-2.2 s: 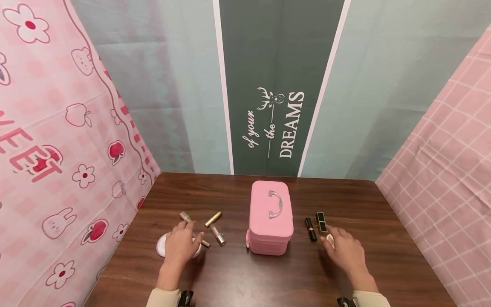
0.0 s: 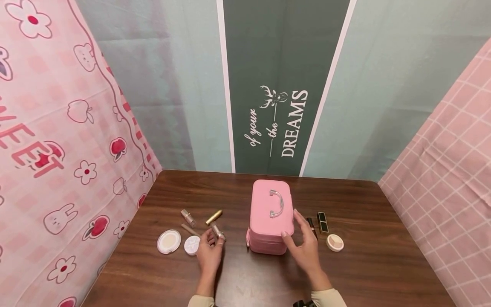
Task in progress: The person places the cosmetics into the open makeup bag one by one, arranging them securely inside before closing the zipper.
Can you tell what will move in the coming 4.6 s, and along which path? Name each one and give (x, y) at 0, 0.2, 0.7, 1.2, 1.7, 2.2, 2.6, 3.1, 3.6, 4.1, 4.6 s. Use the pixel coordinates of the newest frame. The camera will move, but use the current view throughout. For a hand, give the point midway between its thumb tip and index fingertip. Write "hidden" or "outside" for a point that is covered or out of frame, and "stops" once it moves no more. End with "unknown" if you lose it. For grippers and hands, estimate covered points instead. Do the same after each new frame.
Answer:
clear lipstick tube with silver core: (218, 232) (218, 232) (218, 232) (217, 232) (217, 230) (217, 230) (217, 230) (214, 228) (215, 230) (219, 228) (224, 223)
left hand: (221, 236) (222, 235) (223, 234) (224, 235) (224, 236) (225, 235) (224, 236) (221, 235) (221, 236) (225, 235) (230, 230)
right hand: (294, 226) (290, 225) (281, 221) (275, 223) (273, 225) (273, 225) (273, 225) (273, 227) (274, 226) (281, 225) (288, 224)

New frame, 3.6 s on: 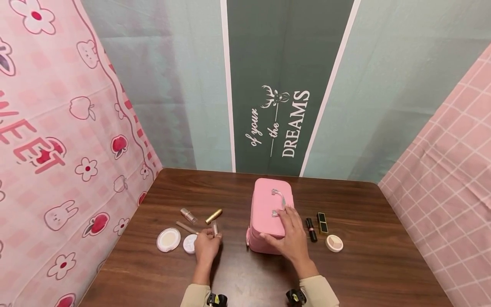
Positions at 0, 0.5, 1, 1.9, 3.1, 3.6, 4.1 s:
pink makeup case with silver handle: (271, 215) (273, 213) (273, 214) (276, 213) hidden (288, 216) (288, 217)
clear lipstick tube with silver core: (215, 229) (219, 227) (225, 222) (234, 211) (243, 207) (245, 204) (247, 202)
left hand: (221, 235) (225, 235) (230, 229) (239, 219) (249, 213) (251, 211) (253, 207)
right hand: (274, 226) (281, 225) (288, 224) (300, 220) unknown

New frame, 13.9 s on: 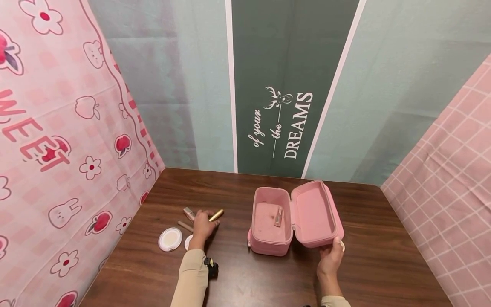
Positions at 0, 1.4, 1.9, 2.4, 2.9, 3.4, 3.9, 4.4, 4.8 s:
gold lipstick tube: (216, 216) (215, 213) (218, 214) (226, 211) (234, 207) (244, 206) (250, 203) (255, 203) (260, 201)
left hand: (219, 220) (218, 219) (222, 220) (229, 219) (237, 216) (248, 213) (254, 210) (260, 210) (265, 208)

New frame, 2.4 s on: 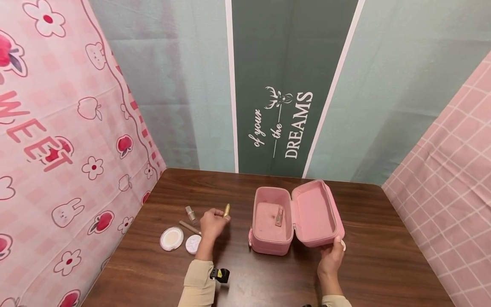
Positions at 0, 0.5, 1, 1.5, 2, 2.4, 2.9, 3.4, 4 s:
gold lipstick tube: (226, 211) (234, 207) (245, 205) (251, 202) (256, 202) (261, 200) (266, 201) (275, 202) (282, 205)
left hand: (230, 219) (238, 215) (249, 213) (255, 210) (260, 210) (265, 207) (272, 208) (282, 210) (288, 212)

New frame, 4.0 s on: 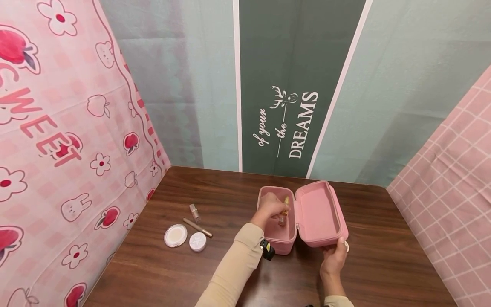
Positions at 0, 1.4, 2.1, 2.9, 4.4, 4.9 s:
gold lipstick tube: (286, 205) (286, 224) stops
left hand: (292, 212) (292, 217) (283, 222) (270, 220) (241, 229) (232, 228)

